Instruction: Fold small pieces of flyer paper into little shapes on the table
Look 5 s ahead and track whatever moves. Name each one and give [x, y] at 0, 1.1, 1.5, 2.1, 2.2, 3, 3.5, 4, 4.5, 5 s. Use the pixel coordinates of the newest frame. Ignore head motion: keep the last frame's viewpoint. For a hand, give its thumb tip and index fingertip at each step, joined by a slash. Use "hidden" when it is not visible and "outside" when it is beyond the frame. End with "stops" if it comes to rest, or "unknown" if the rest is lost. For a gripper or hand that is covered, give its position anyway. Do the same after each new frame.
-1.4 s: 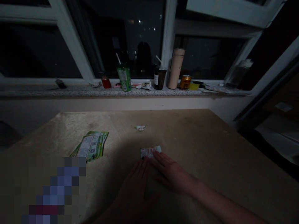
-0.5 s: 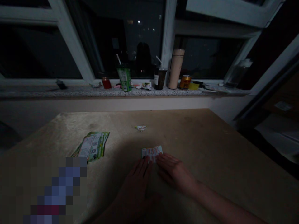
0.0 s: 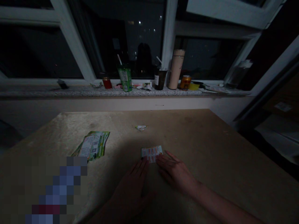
small printed flyer piece: [152, 154] [152, 155] [152, 154] [152, 155] [153, 155] [153, 162] [156, 159] [158, 155] [159, 157] [156, 156]
left hand: [153, 192]/[150, 163] [154, 192]/[151, 164] [152, 190]/[150, 164] [152, 194]/[151, 163] [153, 189]/[151, 162] [154, 176]/[155, 165] [149, 169]/[155, 163] [148, 175]/[154, 156] [151, 182]/[156, 160] [157, 189]/[159, 162]
right hand: [161, 171]/[153, 163] [164, 166]/[156, 162] [164, 165]/[157, 161] [165, 167]/[158, 163] [164, 169]/[158, 166] [161, 177]/[156, 169] [159, 169]/[157, 168] [160, 159]/[159, 164] [160, 153]/[160, 155] [160, 152]/[158, 153]

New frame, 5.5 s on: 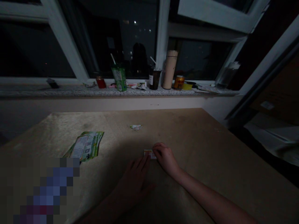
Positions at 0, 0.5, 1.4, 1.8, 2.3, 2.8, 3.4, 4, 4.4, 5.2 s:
right hand: [155, 150]/[151, 153] [154, 151]/[150, 154] [154, 151]/[150, 154] [154, 151]/[150, 154] [154, 151]/[150, 154] [158, 176]/[150, 157] [159, 176]/[151, 157] [157, 176]/[150, 160] [158, 176]/[150, 160] [160, 169]/[153, 161]

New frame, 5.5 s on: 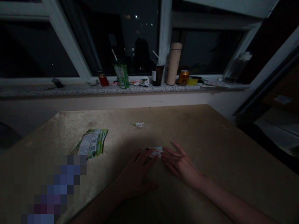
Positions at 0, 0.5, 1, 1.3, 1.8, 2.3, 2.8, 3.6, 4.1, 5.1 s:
left hand: [158, 188]/[159, 157] [158, 188]/[159, 158] [156, 188]/[156, 158] [155, 187]/[156, 158] [146, 171]/[151, 157] [144, 172]/[152, 158] [147, 172]/[153, 155] [152, 182]/[153, 159] [151, 183]/[153, 159] [154, 183]/[154, 160]
right hand: [166, 163]/[159, 160] [164, 165]/[156, 160] [163, 166]/[155, 160] [158, 170]/[151, 155] [158, 171]/[150, 155] [157, 173]/[150, 156] [156, 174]/[150, 156] [156, 173]/[150, 155] [159, 173]/[150, 156] [159, 172]/[152, 158]

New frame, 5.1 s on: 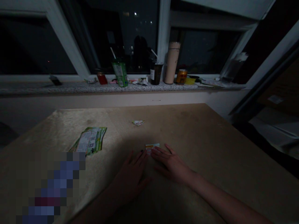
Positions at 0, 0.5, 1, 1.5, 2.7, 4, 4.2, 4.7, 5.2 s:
left hand: [151, 178]/[151, 156] [153, 187]/[151, 157] [151, 187]/[153, 154] [152, 182]/[154, 155] [148, 180]/[154, 158] [145, 158]/[148, 148] [144, 159]/[149, 150] [143, 163]/[149, 152] [148, 177]/[152, 156]
right hand: [156, 168]/[149, 155] [158, 165]/[153, 157] [158, 164]/[153, 157] [156, 165]/[152, 156] [157, 165]/[152, 156] [155, 155]/[145, 145] [154, 154]/[143, 144] [155, 156]/[148, 152] [160, 159]/[152, 153]

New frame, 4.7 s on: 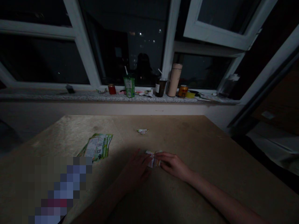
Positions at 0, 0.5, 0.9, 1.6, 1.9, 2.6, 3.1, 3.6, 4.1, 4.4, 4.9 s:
left hand: [149, 170]/[155, 160] [154, 185]/[157, 164] [153, 189]/[156, 163] [152, 188]/[156, 163] [152, 189]/[155, 162] [154, 197]/[156, 163] [155, 199]/[156, 163] [154, 201]/[156, 164] [156, 199]/[158, 162] [154, 196]/[157, 164] [154, 194]/[157, 164]
right hand: [161, 164]/[153, 160] [165, 167]/[157, 161] [164, 169]/[157, 167] [156, 159]/[158, 157] [155, 156]/[158, 157] [157, 155]/[160, 156] [157, 155]/[161, 157] [157, 155]/[160, 156] [157, 155]/[159, 154] [160, 174]/[153, 160] [159, 179]/[154, 161]

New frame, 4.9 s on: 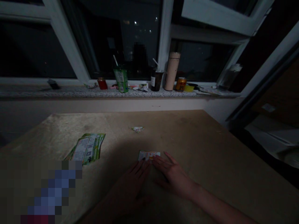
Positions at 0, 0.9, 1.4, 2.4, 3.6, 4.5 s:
small printed flyer piece: [149, 157] [150, 157] [149, 158] [150, 157] [150, 163] [156, 159]
left hand: [150, 198]/[153, 165] [150, 196]/[154, 165] [150, 195]/[154, 166] [148, 193]/[154, 166] [143, 170]/[145, 159] [152, 182]/[158, 169]
right hand: [156, 182]/[150, 162] [155, 177]/[150, 162] [158, 174]/[151, 160] [159, 172]/[153, 161] [160, 170]/[154, 168] [157, 163]/[161, 164]

